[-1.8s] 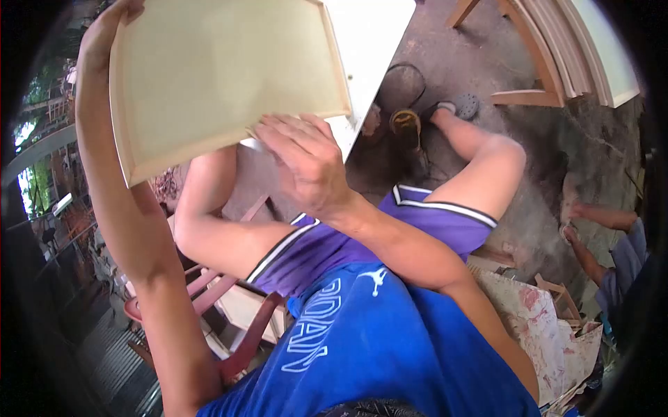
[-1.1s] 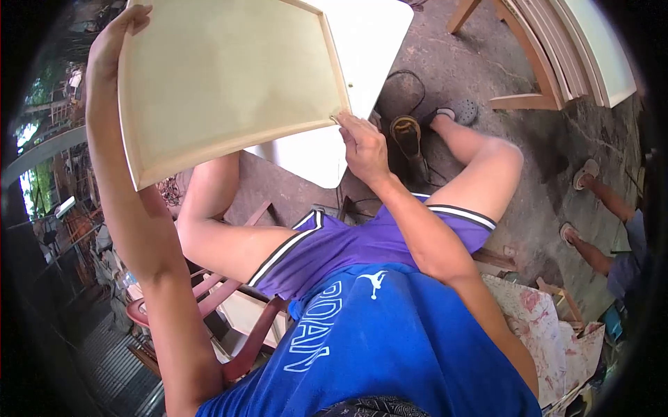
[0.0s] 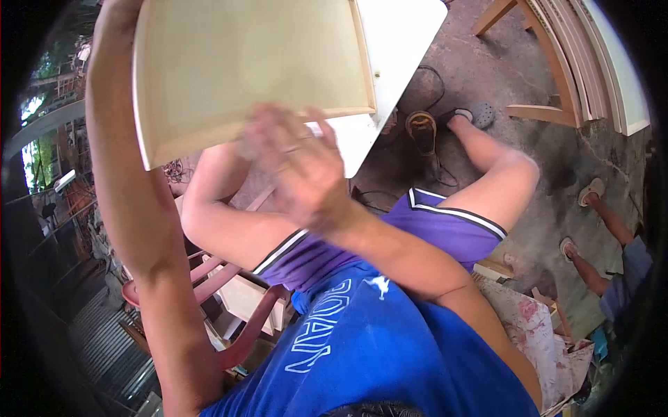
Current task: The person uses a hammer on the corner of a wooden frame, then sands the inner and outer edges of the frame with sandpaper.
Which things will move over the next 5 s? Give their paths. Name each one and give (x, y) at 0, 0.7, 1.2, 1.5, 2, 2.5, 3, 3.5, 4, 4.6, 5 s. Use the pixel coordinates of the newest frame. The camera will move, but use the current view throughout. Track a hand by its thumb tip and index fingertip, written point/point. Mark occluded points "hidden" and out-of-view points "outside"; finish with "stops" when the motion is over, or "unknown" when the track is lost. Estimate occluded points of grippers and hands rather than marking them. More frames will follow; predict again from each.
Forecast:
light wooden framed panel: (250, 57) (252, 64) (238, 102) (240, 101) (246, 97) (249, 92) (242, 99) (252, 81) (251, 86) (244, 92) (236, 94)
folded sandpaper: (248, 144) (370, 126) (380, 132) (372, 124) (367, 119) (338, 142) (342, 140) (253, 246) (269, 264) (391, 162) (414, 93)
left hand: (145, 3)/outside (137, 3)/outside (112, 68)/(121, 59) (110, 67)/(119, 57) (109, 52)/(121, 43) (130, 18)/(142, 15) (128, 22)/(139, 24) (145, 2)/(148, 14) (143, 3)/(146, 17) (124, 38)/(134, 30) (120, 51)/(127, 53)
right hand: (286, 161)/(264, 125) (384, 140)/(371, 125) (379, 133)/(380, 121) (380, 131)/(377, 117) (380, 130)/(373, 112) (354, 157)/(349, 126) (354, 164)/(349, 125) (290, 249)/(262, 215) (308, 250)/(266, 236) (405, 186)/(393, 157) (420, 97)/(410, 95)

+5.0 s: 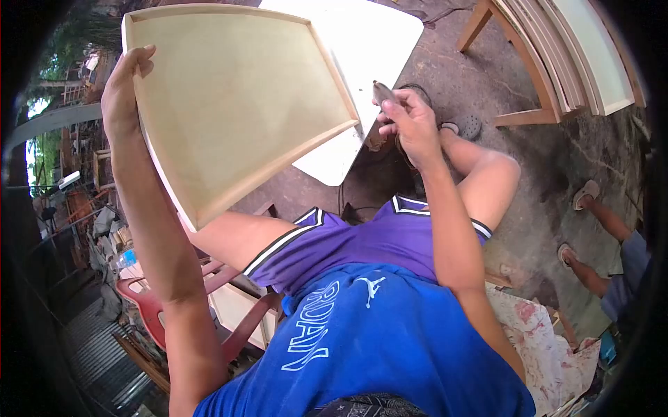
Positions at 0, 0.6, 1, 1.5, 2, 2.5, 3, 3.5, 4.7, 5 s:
light wooden framed panel: (234, 98) (253, 72) (258, 55) (286, 117) (288, 122) (293, 120) (312, 111) (311, 105) stops
folded sandpaper: (384, 96) (370, 116) (362, 116) (349, 161) (291, 205) (288, 199) (308, 186) (326, 182) (338, 188) (338, 190)
left hand: (144, 52)/(148, 55) (164, 28)/(186, 29) (274, 109)/(266, 96) (253, 40)/(245, 37) (273, 123)/(272, 102) (272, 117)/(273, 92) (293, 97)/(293, 81) (294, 91)/(295, 74) unknown
right hand: (389, 98)/(382, 98) (372, 117)/(373, 112) (359, 121)/(366, 119) (351, 168)/(345, 157) (307, 209)/(294, 196) (307, 211)/(287, 196) (328, 192)/(309, 177) (325, 195)/(309, 182) (317, 194)/(321, 181) (316, 200)/(320, 187)

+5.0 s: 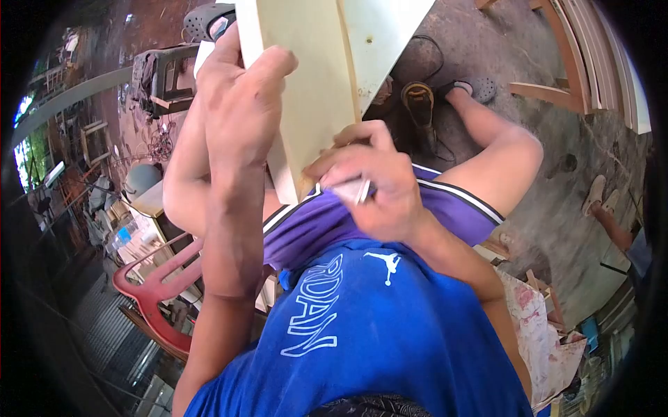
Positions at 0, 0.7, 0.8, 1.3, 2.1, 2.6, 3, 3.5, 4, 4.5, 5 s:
light wooden framed panel: (307, 67) (313, 68) (311, 70) (318, 70) (315, 72) (307, 78) (320, 68) (332, 63) (333, 56) (334, 59) (341, 59)
folded sandpaper: (350, 189) (349, 187) (339, 210) (357, 153) (359, 136) (336, 172) (338, 198) (351, 182) (375, 174) (388, 162) (402, 187)
left hand: (284, 47)/(286, 24) (285, 47)/(286, 27) (285, 49)/(289, 29) (296, 47)/(294, 26) (288, 49)/(282, 25) (267, 58)/(269, 49) (295, 46)/(290, 31) (306, 40)/(299, 25) (306, 42)/(295, 23) (315, 35)/(308, 18) (330, 32)/(320, 13)
right hand: (321, 198)/(326, 187) (342, 184)/(332, 173) (336, 194)/(324, 186) (375, 160)/(357, 138) (365, 155)/(353, 126) (338, 195)/(332, 152) (355, 201)/(353, 160) (363, 195)/(359, 152) (380, 167)/(363, 172) (380, 165)/(382, 142) (383, 166)/(379, 151)

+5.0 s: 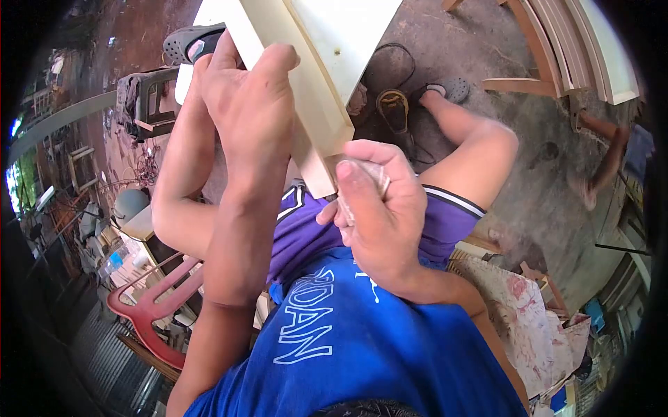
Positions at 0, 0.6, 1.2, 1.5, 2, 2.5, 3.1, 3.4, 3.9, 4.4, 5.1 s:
light wooden framed panel: (299, 71) (291, 64) (295, 65) (284, 65) (290, 68) (288, 69) (289, 66) (288, 68) (281, 61) (271, 84) (264, 91)
folded sandpaper: (363, 182) (359, 191) (361, 175) (340, 165) (346, 175) (349, 186) (327, 201) (355, 174) (301, 166) (360, 140) (328, 152)
left hand: (285, 48)/(278, 32) (272, 50)/(269, 34) (284, 43)/(276, 25) (269, 56)/(259, 40) (265, 66)/(259, 49) (269, 56)/(258, 43) (271, 59)/(262, 42) (270, 53)/(261, 37) (265, 53)/(254, 37) (246, 71)/(238, 52) (223, 84)/(220, 64)
right hand: (342, 163)/(340, 152) (338, 169)/(338, 167) (334, 156)/(335, 157) (320, 154)/(328, 145) (329, 166)/(324, 165) (330, 170)/(321, 175) (319, 193)/(315, 191) (364, 160)/(350, 142) (293, 206)/(295, 188) (350, 141)/(351, 113) (304, 151)/(313, 160)

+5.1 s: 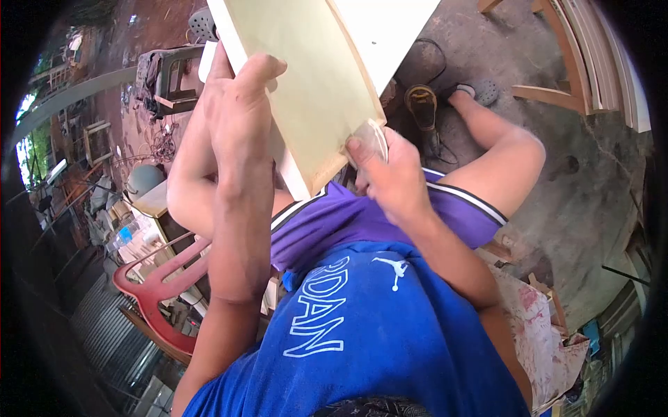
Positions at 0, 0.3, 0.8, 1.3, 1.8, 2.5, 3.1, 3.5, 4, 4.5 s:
light wooden framed panel: (305, 73) (304, 72) (302, 77) (316, 73) (332, 58) (341, 57) (345, 52) (327, 42) (328, 39) (324, 50)
folded sandpaper: (367, 144) (366, 144) (386, 125) (380, 141) (395, 140) (402, 124) (408, 129) (420, 103) (414, 122) (411, 99)
left hand: (261, 61)/(258, 40) (272, 62)/(267, 41) (263, 68)/(253, 42) (280, 58)/(268, 32) (300, 40)/(286, 16) (313, 13)/(294, 16) (322, 18)/(300, 7) (308, 9)/(290, 10) (304, 13)/(290, 7) (306, 27)/(287, 15)
right hand: (343, 140)/(350, 150) (342, 143)/(347, 150) (374, 118)/(379, 123) (374, 130)/(367, 137) (398, 136)/(372, 142) (405, 147)/(424, 107) (413, 153)/(430, 110) (421, 125)/(434, 92) (413, 136)/(436, 90) (421, 116)/(417, 91)

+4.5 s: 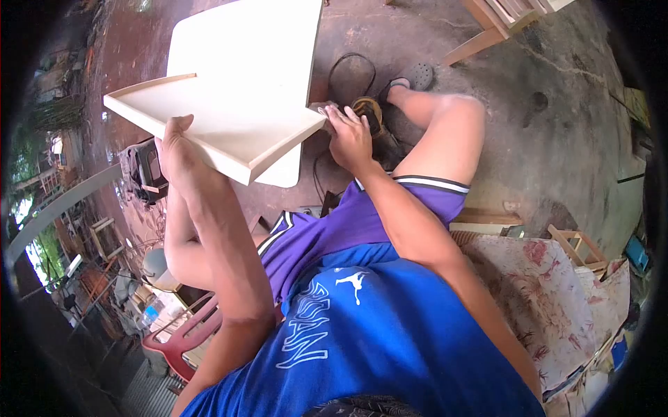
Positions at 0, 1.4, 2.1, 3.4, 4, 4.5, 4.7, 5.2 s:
light wooden framed panel: (214, 120) (147, 204) (144, 191) (150, 185) (147, 186) (155, 183) (157, 184) (160, 185)
folded sandpaper: (326, 117) (212, 178) (195, 235) (188, 237) (240, 200) (289, 160) (294, 155) (265, 184)
left hand: (190, 113)/(185, 106) (106, 227)/(108, 203) (95, 187)/(98, 168) (102, 179)/(103, 163) (98, 180)/(101, 162) (101, 189)/(105, 167) stops
right hand: (341, 127)/(328, 108) (221, 182)/(204, 174) (220, 238)/(192, 231) (217, 242)/(184, 234) (259, 196)/(231, 194) (297, 162)/(282, 158) (300, 156)/(288, 153) (280, 178)/(260, 174)

